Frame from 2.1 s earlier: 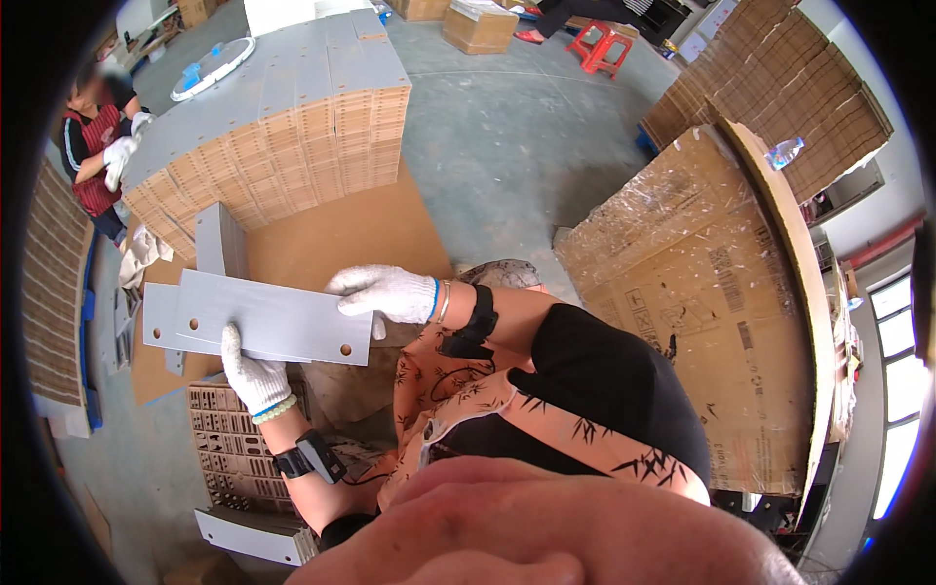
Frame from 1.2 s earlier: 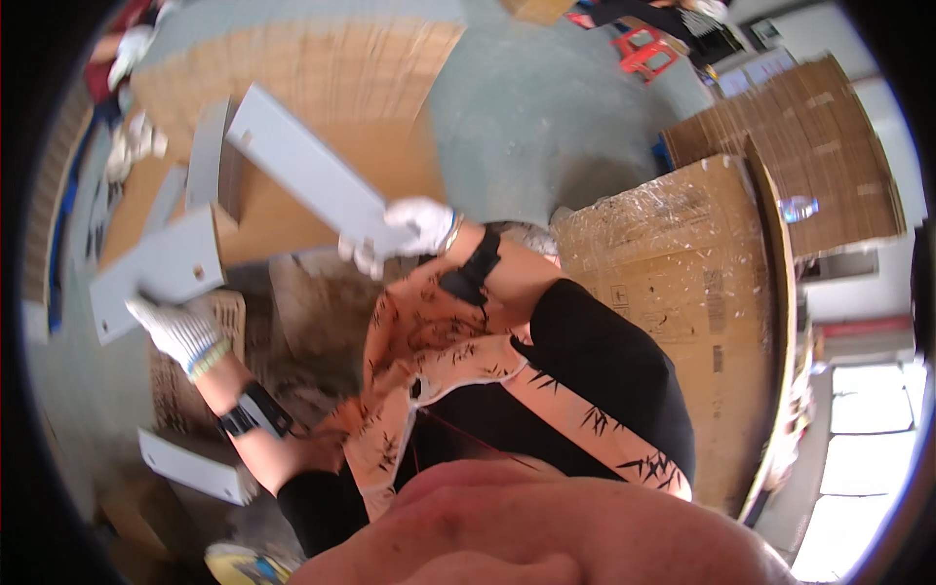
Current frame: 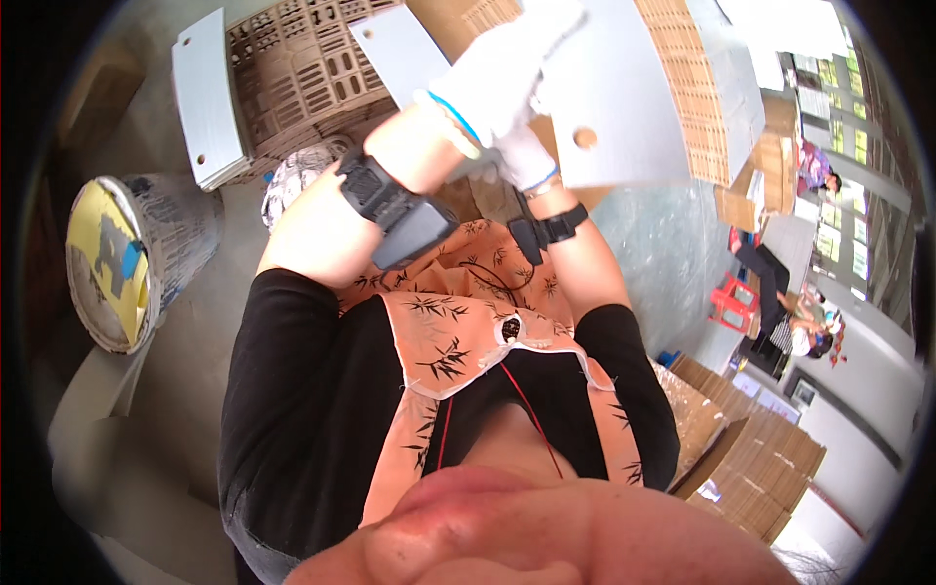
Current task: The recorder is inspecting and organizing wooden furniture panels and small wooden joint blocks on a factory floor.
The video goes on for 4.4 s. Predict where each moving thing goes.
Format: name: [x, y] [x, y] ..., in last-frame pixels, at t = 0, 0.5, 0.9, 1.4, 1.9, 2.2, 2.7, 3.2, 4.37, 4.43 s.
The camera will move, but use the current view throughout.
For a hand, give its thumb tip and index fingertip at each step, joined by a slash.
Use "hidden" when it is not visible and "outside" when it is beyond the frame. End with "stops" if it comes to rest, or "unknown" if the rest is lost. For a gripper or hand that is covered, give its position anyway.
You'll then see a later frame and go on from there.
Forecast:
small bunch of gray wooden panels: [401, 51] [248, 54] [231, 76] [231, 81] [231, 81] [231, 81] [231, 81] [231, 81] hidden hidden
small bunch of gray wooden panels: [614, 95] [660, 53] [630, 23] [765, 63] [652, 140] [572, 153] [545, 172] [567, 135] [168, 69] [174, 47]
left hand: [578, 58]/[580, 30] [635, 49]/[633, 71] [652, 35]/[644, 74] [626, 50]/[629, 44] [584, 110]/[584, 101] [520, 69]/[501, 40] [482, 67]/[480, 42] [537, 133]/[506, 111] [195, 61]/[144, 66] [193, 44]/[143, 35]
right hand: [473, 123]/[462, 114] [280, 86]/[286, 91] [258, 126]/[281, 84] [380, 52]/[374, 45] [641, 193]/[561, 145] [538, 184]/[562, 173] [516, 204]/[545, 195] [527, 185]/[497, 153] [509, 223]/[524, 177] [519, 221]/[535, 177]

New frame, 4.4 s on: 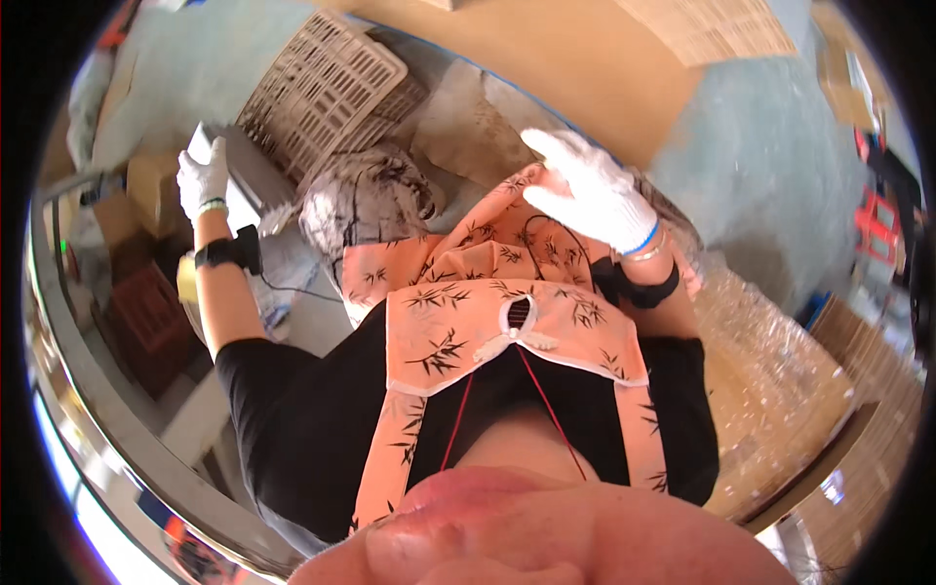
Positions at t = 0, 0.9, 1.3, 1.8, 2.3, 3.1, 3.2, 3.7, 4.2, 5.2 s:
small bunch of gray wooden panels: [208, 151] [168, 262] stops
stack of gray wooden panels: hidden outside outside outside [429, 76] [497, 165] [493, 155] [489, 151] [482, 144] [499, 128]
left hand: [221, 140]/[179, 153] outside outside outside [415, 64]/[420, 29] [488, 186]/[498, 119] [485, 176]/[487, 118] [485, 164]/[476, 118] [469, 159]/[469, 104] [405, 174]/[372, 108]
right hand: [535, 188]/[535, 134] outside outside outside [462, 168]/[459, 108] [507, 174]/[506, 127] [503, 167]/[508, 119] [494, 173]/[493, 110] [493, 162]/[500, 118] [511, 158]/[517, 104]

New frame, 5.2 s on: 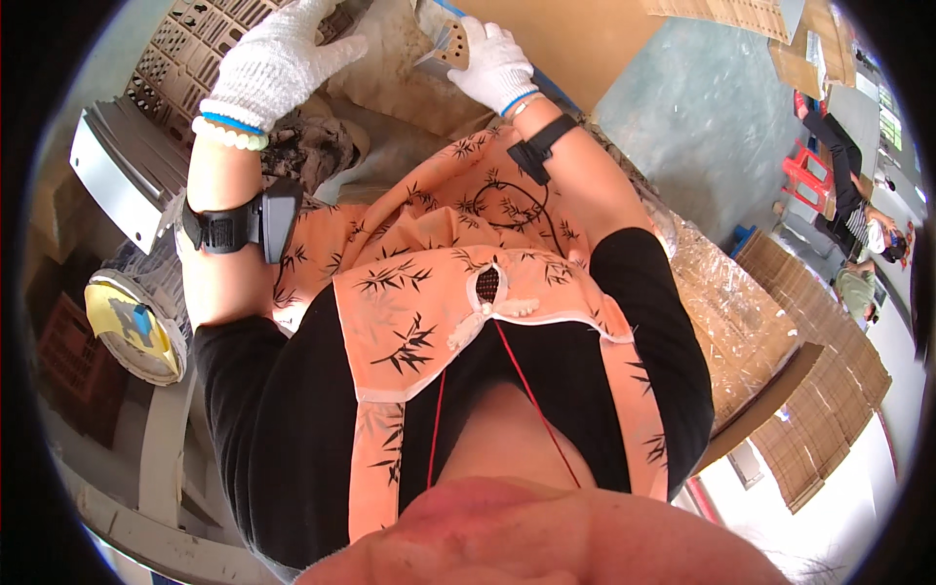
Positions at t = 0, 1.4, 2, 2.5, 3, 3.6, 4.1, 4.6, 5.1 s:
stack of gray wooden panels: [445, 39] [420, 53] [413, 19] [417, 56] [420, 59] [415, 58] [412, 57] [420, 67] [421, 66]
left hand: [360, 37]/outside [407, 16]/[422, 9] [410, 51]/[405, 18] [402, 79]/[406, 27] [400, 80]/[406, 28] [400, 79]/[408, 34] [402, 80]/[399, 30] [406, 87]/[409, 33] [409, 88]/[412, 36]
right hand: [453, 68]/[466, 19] [455, 150]/[455, 107] [438, 46]/outside [421, 80]/[434, 41] [424, 77]/[434, 22] [423, 73]/[431, 48] [415, 74]/[424, 36] [423, 82]/[430, 41] [422, 83]/[433, 56]

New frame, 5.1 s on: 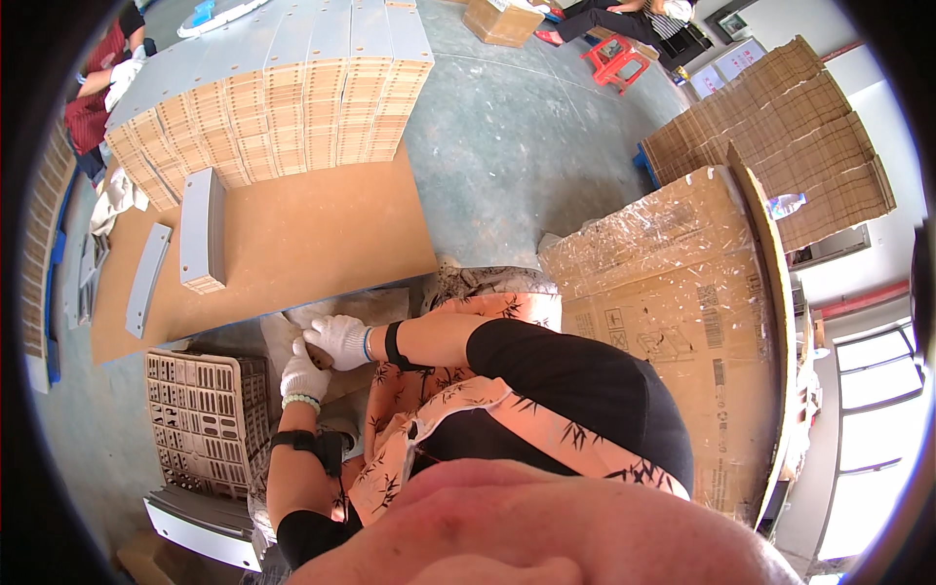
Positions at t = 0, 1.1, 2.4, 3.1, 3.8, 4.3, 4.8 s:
stack of gray wooden panels: [317, 352] [338, 356] [337, 350] [269, 348] [257, 336] [276, 351] [275, 383]
left hand: [326, 371]/[295, 338] [338, 377]/[319, 342] [318, 367]/[307, 356] [230, 354]/[257, 309] [230, 329]/[234, 299] [224, 361]/[223, 325] [228, 355]/[217, 322]
right hand: [327, 363]/[316, 341] [357, 364]/[341, 339] [361, 357]/[346, 330] [372, 416]/[352, 403] [362, 352]/[351, 317] [351, 308]/[310, 348] [368, 316]/[320, 379]

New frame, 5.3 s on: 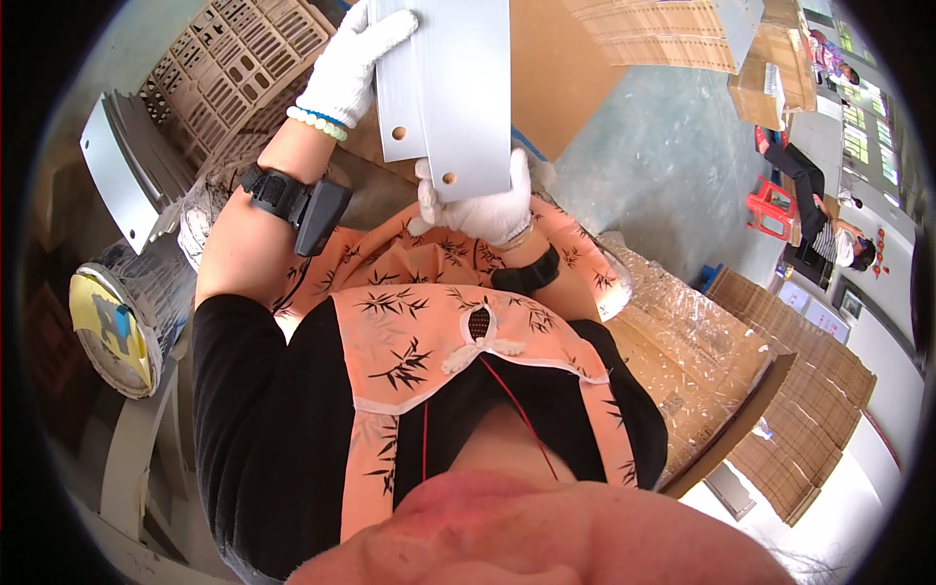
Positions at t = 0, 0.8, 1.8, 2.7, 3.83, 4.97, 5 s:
stack of gray wooden panels: [399, 80] [393, 51] [317, 12] outside outside [406, 19] [407, 18]
small bunch of gray wooden panels: [468, 85] [560, 77] [486, 93] [232, 60] [183, 116] stops
left hand: [413, 16]/outside outside outside outside outside outside outside
right hand: [514, 139]/[434, 134] [544, 170]/[531, 120] [473, 160]/[517, 124] [297, 64]/[292, 69] [501, 24]/[456, 22] [543, 138]/[507, 138] [545, 134]/[500, 137]

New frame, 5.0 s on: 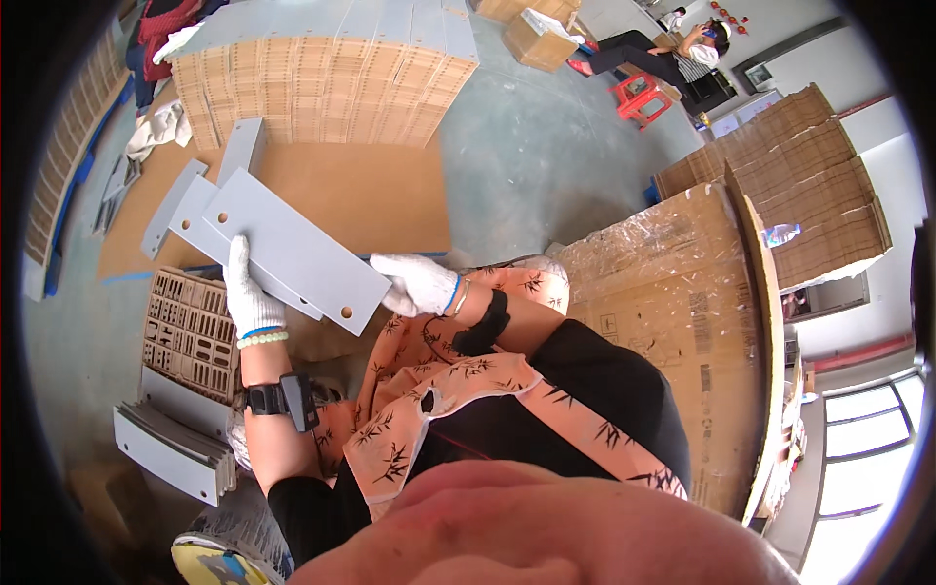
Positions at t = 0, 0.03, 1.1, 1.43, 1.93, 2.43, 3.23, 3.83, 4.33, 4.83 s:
stack of gray wooden panels: [256, 268] [256, 266] [207, 262] [217, 261] [223, 262] [250, 262] [215, 257] [228, 259] [243, 235] [275, 239]
small bunch of gray wooden panels: [297, 249] [298, 249] [356, 237] [360, 253] [360, 256] [285, 308] [178, 399] stops
left hand: [243, 236]/[246, 225] [241, 236]/[247, 225] [172, 267]/[188, 254] [182, 261]/[197, 251] [187, 261]/[204, 247] [198, 260]/[208, 239] [185, 267]/[197, 240] [184, 272]/[205, 246] [203, 241]/[218, 224] [224, 222]/[226, 209]
right hand: [374, 263]/[362, 281] [375, 259]/[358, 284] [387, 276]/[391, 247] [393, 297]/[395, 254] [394, 295]/[395, 253] [289, 286]/[270, 280] [213, 397]/[194, 371] [230, 337]/[224, 331] [338, 260]/[323, 234] [383, 232]/[354, 273]

